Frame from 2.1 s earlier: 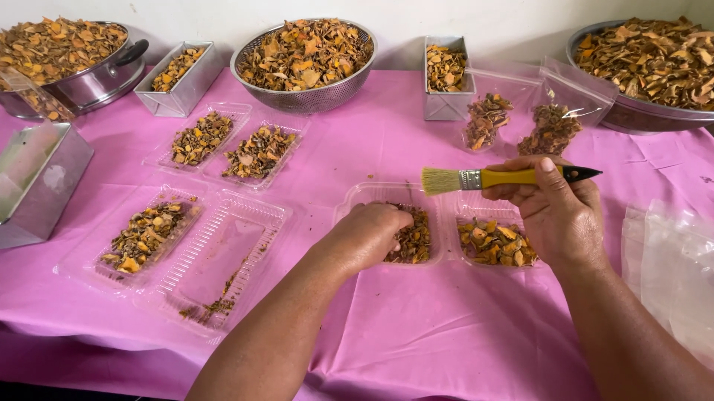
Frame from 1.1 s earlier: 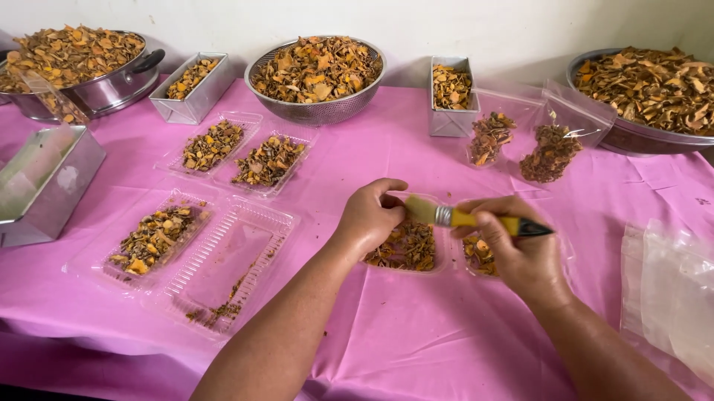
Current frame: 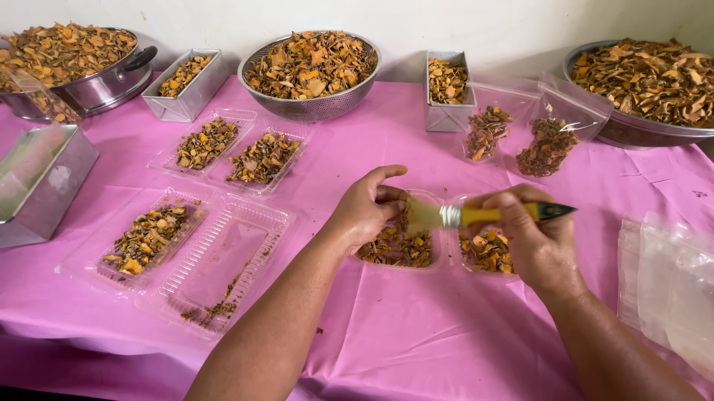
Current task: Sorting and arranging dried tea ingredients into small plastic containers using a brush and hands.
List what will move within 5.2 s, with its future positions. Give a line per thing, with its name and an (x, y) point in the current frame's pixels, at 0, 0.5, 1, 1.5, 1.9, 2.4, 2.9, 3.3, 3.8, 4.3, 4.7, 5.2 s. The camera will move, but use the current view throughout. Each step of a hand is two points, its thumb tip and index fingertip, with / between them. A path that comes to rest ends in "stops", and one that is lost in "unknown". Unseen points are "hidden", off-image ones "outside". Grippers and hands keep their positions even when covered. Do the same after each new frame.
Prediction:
yellow-handled paintbrush: (491, 215) (524, 199) (565, 179) (559, 181) (559, 180) (545, 188) (517, 204) (499, 216) (501, 209) (493, 223) (507, 211) (483, 220)
left hand: (402, 207)/(407, 172) (402, 209)/(406, 173) (485, 227)/(495, 232) (408, 256)/(420, 248) (409, 246)/(420, 252) (418, 252)/(426, 256) (410, 220)/(415, 200) (408, 215)/(411, 200) (400, 220)/(419, 196) (395, 215)/(417, 180) (402, 211)/(416, 176) (404, 205)/(402, 181)
right hand: (501, 200)/(483, 209) (533, 181)/(518, 196) (580, 159)/(567, 171) (574, 160)/(561, 173) (570, 161)/(560, 174) (556, 168)/(543, 180) (528, 186)/(515, 198) (504, 192)/(488, 206) (501, 196)/(491, 205) (493, 202)/(485, 214) (511, 191)/(498, 204) (475, 210)/(464, 210)

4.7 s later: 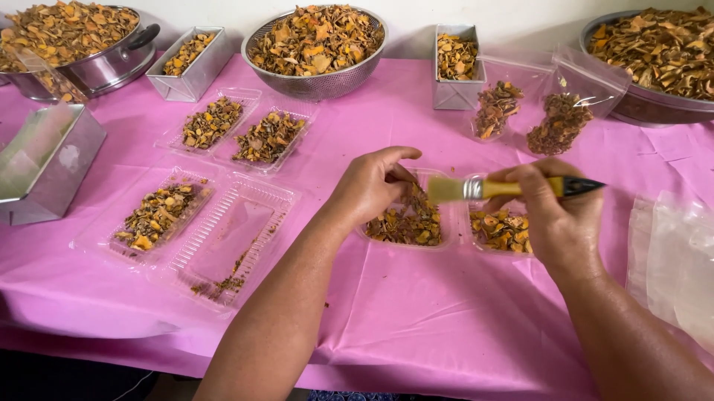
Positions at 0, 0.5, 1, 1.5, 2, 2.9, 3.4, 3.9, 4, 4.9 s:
yellow-handled paintbrush: (513, 188) (488, 197) (497, 204) (580, 155) (578, 156) (562, 163) (485, 214) (501, 202) (492, 204) (514, 189)
small dried tea slice: (412, 185) (411, 183) (411, 181) (432, 184) hidden hidden hidden hidden hidden hidden
small dried tea slice: hidden hidden hidden hidden hidden hidden (411, 198) (414, 196) (414, 194) (414, 175)
left hand: (406, 190)/(421, 155) (408, 184)/(406, 161) (413, 182)/(406, 162) (431, 184)/(430, 168) (514, 203)/(523, 203) (425, 229)/(435, 225) (406, 206)/(413, 206) (410, 204)/(416, 201) (407, 204)/(417, 204) (415, 182)/(418, 176)
right hand: (517, 168)/(504, 182) (480, 187)/(469, 188) (492, 180)/(484, 193) (594, 133)/(578, 147) (592, 130)/(576, 145) (570, 141)/(557, 158) (485, 205)/(476, 209) (499, 198)/(487, 200) (492, 200)/(480, 203) (521, 171)/(509, 182)

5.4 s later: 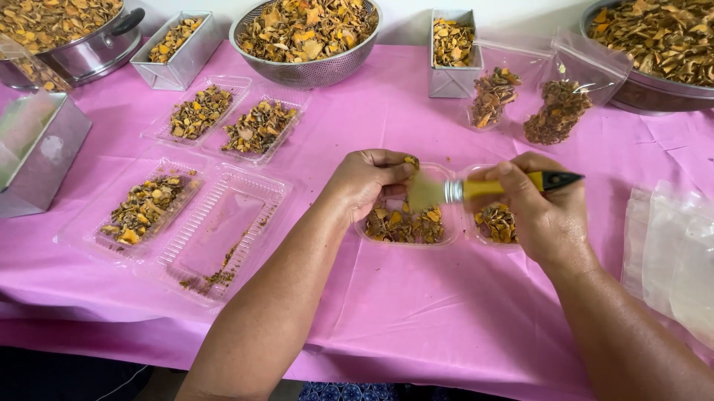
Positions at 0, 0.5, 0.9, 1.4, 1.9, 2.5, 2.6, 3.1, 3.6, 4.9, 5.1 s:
yellow-handled paintbrush: (495, 187) (508, 184) (566, 146) (584, 141) (567, 146) (555, 153) (554, 155) (499, 181) (509, 183) (500, 184) (511, 182)
small dried tea slice: (411, 163) (407, 163) (425, 181) hidden hidden hidden hidden hidden hidden hidden hidden
left hand: (414, 167)/(415, 161) (406, 169)/(413, 162) (425, 184)/(431, 180) (490, 199)/(492, 195) (400, 200)/(415, 199) (406, 212)/(418, 221) (410, 207)/(423, 213) (409, 197)/(418, 189) (410, 188)/(417, 179) (414, 181)/(416, 171) (415, 178)/(416, 168)
right hand: (503, 165)/(493, 184) (504, 175)/(494, 177) (576, 126)/(566, 143) (599, 116)/(586, 135) (578, 125)/(570, 141) (561, 130)/(549, 148) (560, 132)/(548, 147) (504, 161)/(493, 173) (510, 160)/(499, 176) (507, 164)/(495, 180) (517, 163)/(504, 175)

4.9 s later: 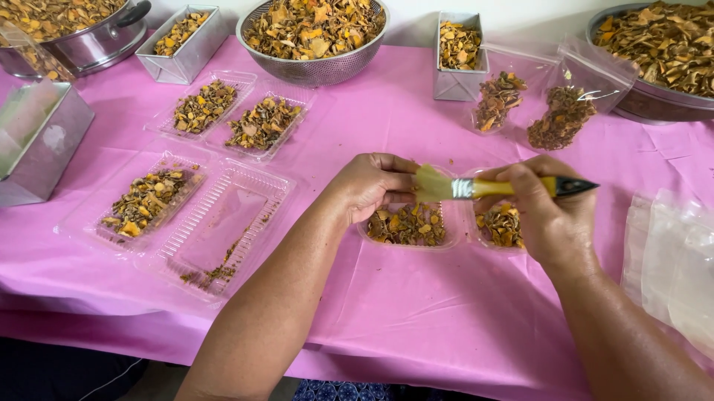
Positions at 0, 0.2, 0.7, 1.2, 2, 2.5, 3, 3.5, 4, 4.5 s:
yellow-handled paintbrush: (504, 187) (515, 185) (504, 187) (551, 168) (605, 143) (591, 147) (583, 150) (574, 154) (570, 156) (488, 209)
left hand: (417, 182)/(419, 172) (418, 179)/(419, 169) (415, 177)/(417, 166) (417, 173)/(417, 162) (506, 208)/(502, 205) (378, 225)/(402, 223) (377, 199)/(411, 203) (398, 226)/(403, 214) (404, 205)/(412, 214) (409, 185)/(411, 179)
right hand: (511, 168)/(499, 183) (521, 167)/(509, 178) (511, 167)/(498, 181) (566, 143)/(552, 166) (624, 124)/(607, 136) (607, 127)/(592, 141) (598, 129)/(585, 143) (588, 132)/(581, 149) (583, 133)/(570, 149) (481, 189)/(471, 195)

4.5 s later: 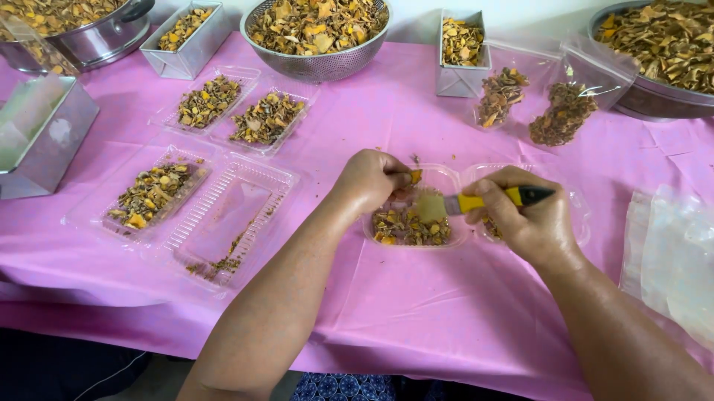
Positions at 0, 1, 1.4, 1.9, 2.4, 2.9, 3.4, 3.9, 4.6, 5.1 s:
yellow-handled paintbrush: (486, 202) (535, 162) (518, 166) (595, 143) (586, 146) (577, 148) (521, 164) (495, 188) (554, 152) (525, 167)
small dried tea slice: (415, 176) (428, 178) (429, 179) hidden hidden hidden hidden hidden hidden hidden
small dried tea slice: hidden hidden hidden hidden hidden hidden hidden (412, 163) (437, 172) (436, 173)
left hand: (409, 179)/(411, 174) (404, 188)/(426, 179) (413, 178)/(429, 173) (487, 184)/(480, 187) (429, 213)/(431, 205) (405, 209)/(414, 215) (419, 177)/(427, 153) (419, 165)/(409, 146) (423, 172)/(437, 131) (422, 171)/(446, 144)
right hand: (480, 182)/(469, 188) (547, 141)/(538, 156) (529, 147)/(524, 165) (613, 121)/(600, 134) (600, 122)/(583, 137) (588, 125)/(576, 139) (533, 150)/(523, 163) (490, 175)/(482, 181) (568, 137)/(565, 155) (540, 141)/(538, 152)

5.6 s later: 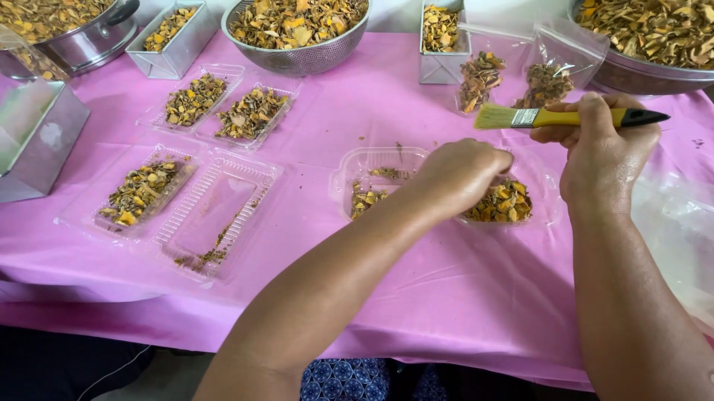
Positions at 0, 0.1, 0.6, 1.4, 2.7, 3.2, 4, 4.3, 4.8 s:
yellow-handled paintbrush: (569, 117) (567, 118) (558, 122) (492, 149) (473, 161) (543, 120) (544, 122) (536, 127) (532, 130)
small dried tea slice: hidden hidden hidden (404, 174) (389, 158) (410, 154) hidden hidden hidden
left hand: (478, 179)/(486, 175) (478, 181)/(480, 184) (387, 209)/(390, 201) (404, 179)/(407, 178) (388, 167)/(391, 161) (415, 162)/(418, 160) (384, 196)/(395, 202) (377, 201)/(384, 208) (364, 207)/(373, 204)
right hand: (587, 97)/(585, 113) (585, 97)/(582, 114) (572, 98)/(567, 116) (498, 131)/(487, 144) (467, 153)/(461, 156) (554, 101)/(545, 117) (554, 103)/(548, 117) (544, 105)/(541, 121) (541, 109)/(538, 123)

